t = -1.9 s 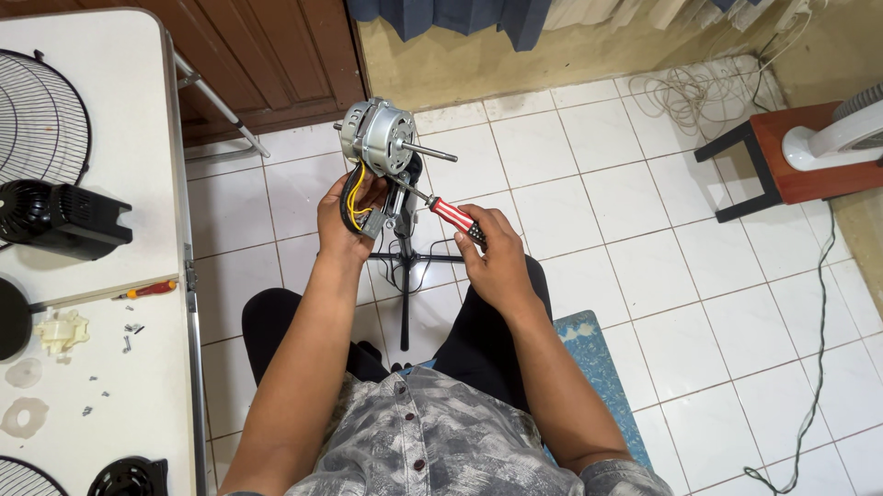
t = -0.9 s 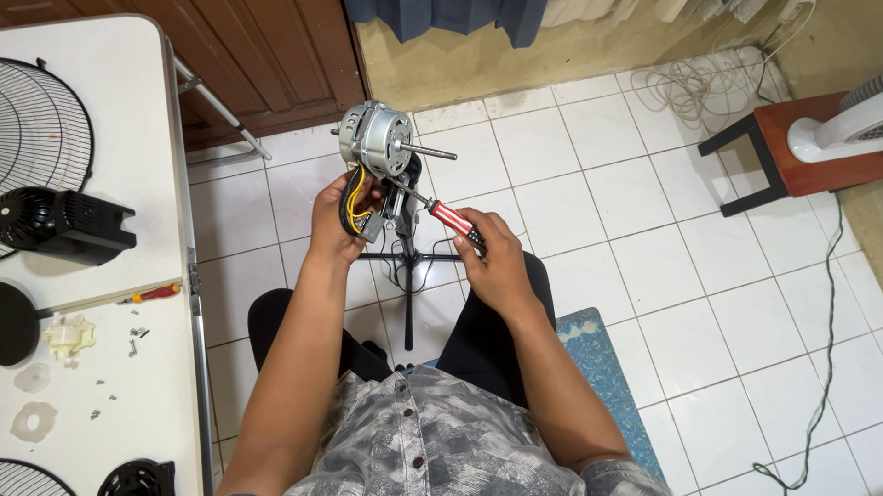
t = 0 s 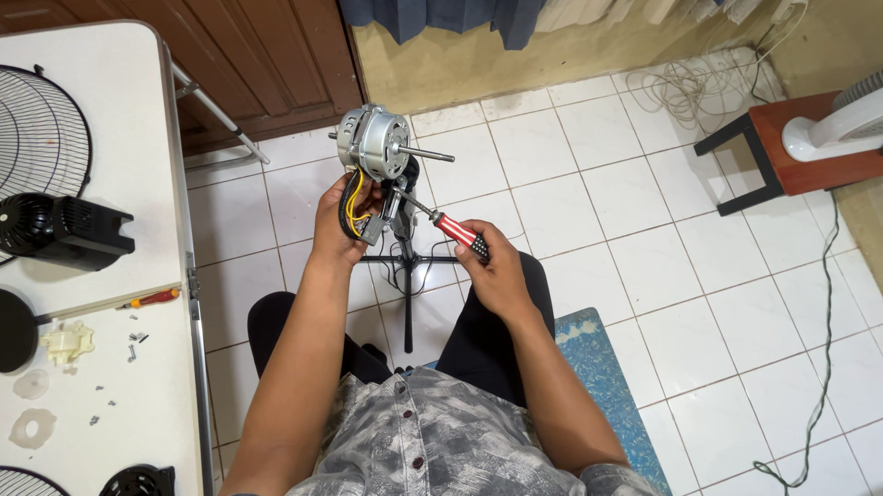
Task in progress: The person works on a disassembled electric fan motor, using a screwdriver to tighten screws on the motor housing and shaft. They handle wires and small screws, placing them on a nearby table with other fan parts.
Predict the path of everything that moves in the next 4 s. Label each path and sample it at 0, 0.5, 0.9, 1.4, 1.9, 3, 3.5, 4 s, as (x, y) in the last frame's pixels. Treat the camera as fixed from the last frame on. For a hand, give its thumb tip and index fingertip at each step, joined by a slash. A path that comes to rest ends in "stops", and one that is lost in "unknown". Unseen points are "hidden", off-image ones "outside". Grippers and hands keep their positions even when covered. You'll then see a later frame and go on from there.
stars-and-stripes handled screwdriver: (446, 225) (439, 239) (443, 228) (446, 212) (445, 211) (444, 204) (445, 206) (445, 195)
right hand: (456, 247)/(462, 228) (447, 257)/(443, 239) (441, 241)/(444, 217) (448, 227)/(451, 204) (448, 226)/(451, 202) (453, 223)/(453, 196) (452, 223)/(452, 196) (456, 212)/(452, 188)

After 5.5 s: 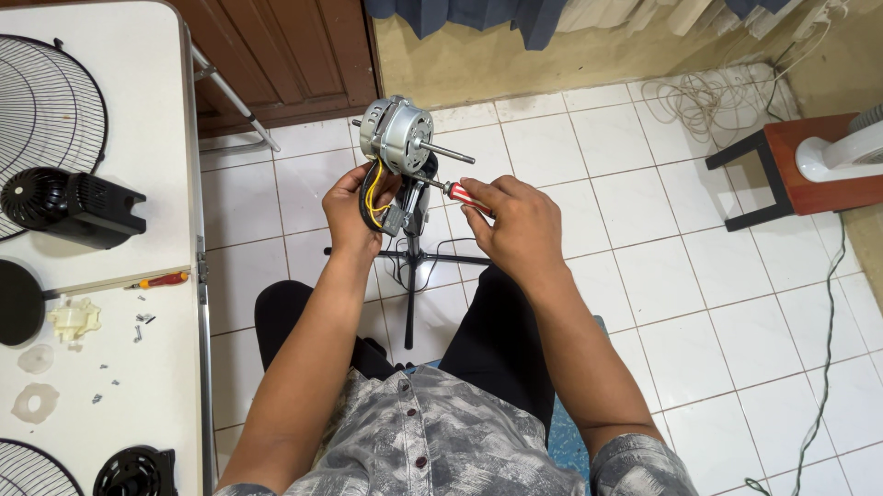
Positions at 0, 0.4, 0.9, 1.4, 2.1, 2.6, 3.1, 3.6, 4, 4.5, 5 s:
stars-and-stripes handled screwdriver: (455, 192) (460, 188) (459, 184) (461, 172) (458, 157) (459, 158) (461, 159) (457, 157) (456, 159) (457, 161) (461, 172)
left hand: (380, 170)/(382, 165) (383, 172)/(382, 167) (383, 172)/(381, 168) (383, 172)/(381, 164) (377, 168)/(378, 165) (379, 173)/(376, 168) (374, 169)/(374, 168) (375, 175)/(374, 166) (374, 175)/(375, 169) (375, 177)/(377, 169) (377, 171)/(354, 169)
right hand: (465, 207)/(462, 183) (467, 204)/(468, 180) (472, 198)/(462, 151) (475, 186)/(463, 131) (471, 169)/(456, 118) (472, 170)/(456, 120) (474, 169)/(456, 120) (471, 168)/(455, 120) (470, 170)/(454, 122) (471, 171)/(454, 123) (482, 191)/(478, 132)

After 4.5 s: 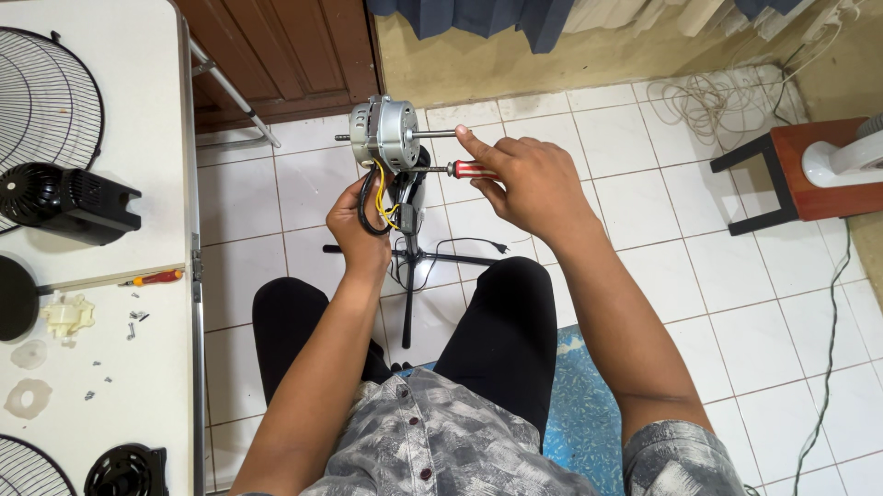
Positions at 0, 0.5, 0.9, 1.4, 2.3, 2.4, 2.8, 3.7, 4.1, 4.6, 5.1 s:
stars-and-stripes handled screwdriver: (459, 169) (463, 181) (467, 190) (465, 200) (461, 188) (462, 190) (463, 186) (458, 191) stops
left hand: (376, 182)/(378, 174) (377, 176)/(355, 173) (372, 172)/(364, 170) (377, 172)/(366, 166) (374, 166)/(366, 161) stops
right hand: (474, 180)/(457, 130) (485, 200)/(482, 140) (475, 194)/(497, 189) (495, 191)/(502, 197) (480, 198)/(500, 207) (486, 193)/(503, 197) (489, 194)/(503, 197) (469, 207)/(505, 192) (479, 221)/(504, 191) (482, 210)/(511, 187) (475, 213)/(500, 189)

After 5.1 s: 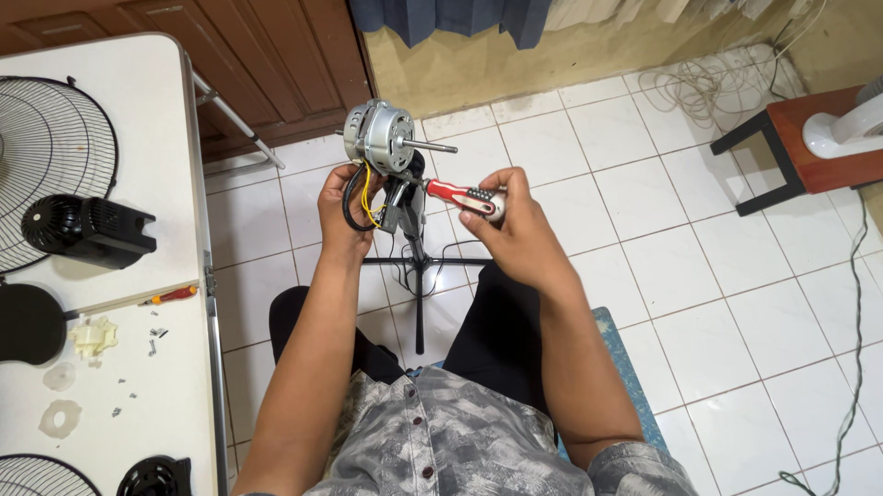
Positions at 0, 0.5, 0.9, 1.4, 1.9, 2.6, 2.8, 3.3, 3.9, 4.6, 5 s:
right hand: (463, 211)/(486, 187) (464, 216)/(497, 172) (469, 168)/(488, 182) (476, 173)/(494, 187) (468, 186)/(488, 204) (470, 184)/(496, 173) (468, 199)/(494, 188) (458, 209)/(491, 170) (464, 195)/(484, 198) (464, 205)/(484, 222) (464, 228)/(491, 190)

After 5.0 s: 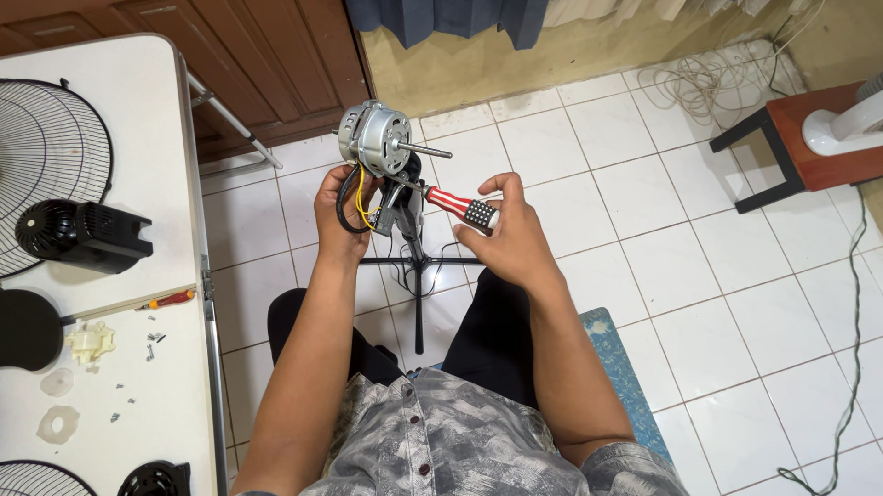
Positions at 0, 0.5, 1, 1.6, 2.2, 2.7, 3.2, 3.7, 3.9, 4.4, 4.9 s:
left hand: (366, 176)/(359, 171) (365, 176)/(358, 171) (363, 175)/(357, 170) (363, 175)/(357, 170) (361, 174)/(356, 169) (323, 172)/(349, 164) (341, 141)/(358, 149) (341, 138)/(356, 150) (345, 139)/(360, 146) (353, 137)/(353, 156) (352, 141)/(357, 155)
right hand: (459, 228)/(486, 190) (461, 201)/(477, 217) (455, 217)/(481, 203) (453, 213)/(475, 207) (456, 222)/(481, 203) (453, 221)/(477, 210) (451, 217)/(474, 205) (451, 218)/(472, 205) (449, 219)/(471, 205) (446, 210)/(468, 209) (445, 211)/(466, 207)

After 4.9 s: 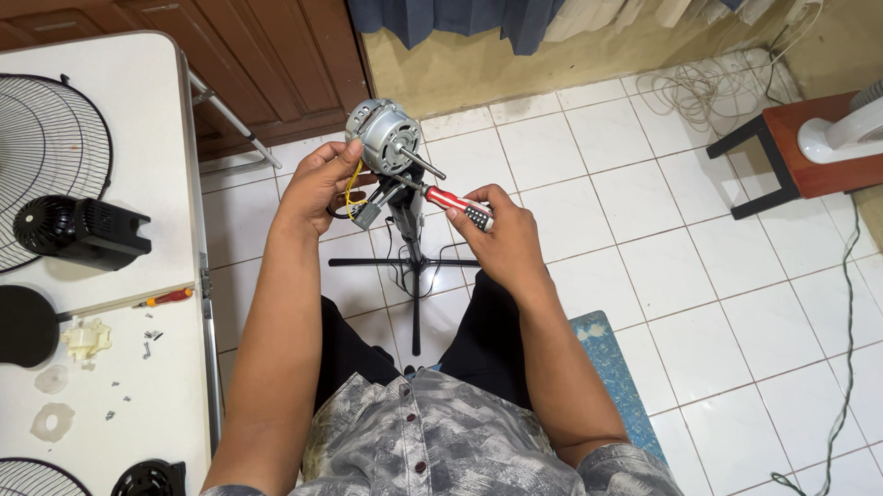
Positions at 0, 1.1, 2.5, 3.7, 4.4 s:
left hand: (355, 140)/(359, 154) (359, 162)/(360, 149) (363, 162)/(361, 150) (372, 170)/(361, 159) (371, 172)/(365, 159)
right hand: (447, 211)/(468, 207) (448, 216)/(466, 209) (450, 203)/(465, 210) (472, 194)/(497, 190) (471, 189)/(506, 185)

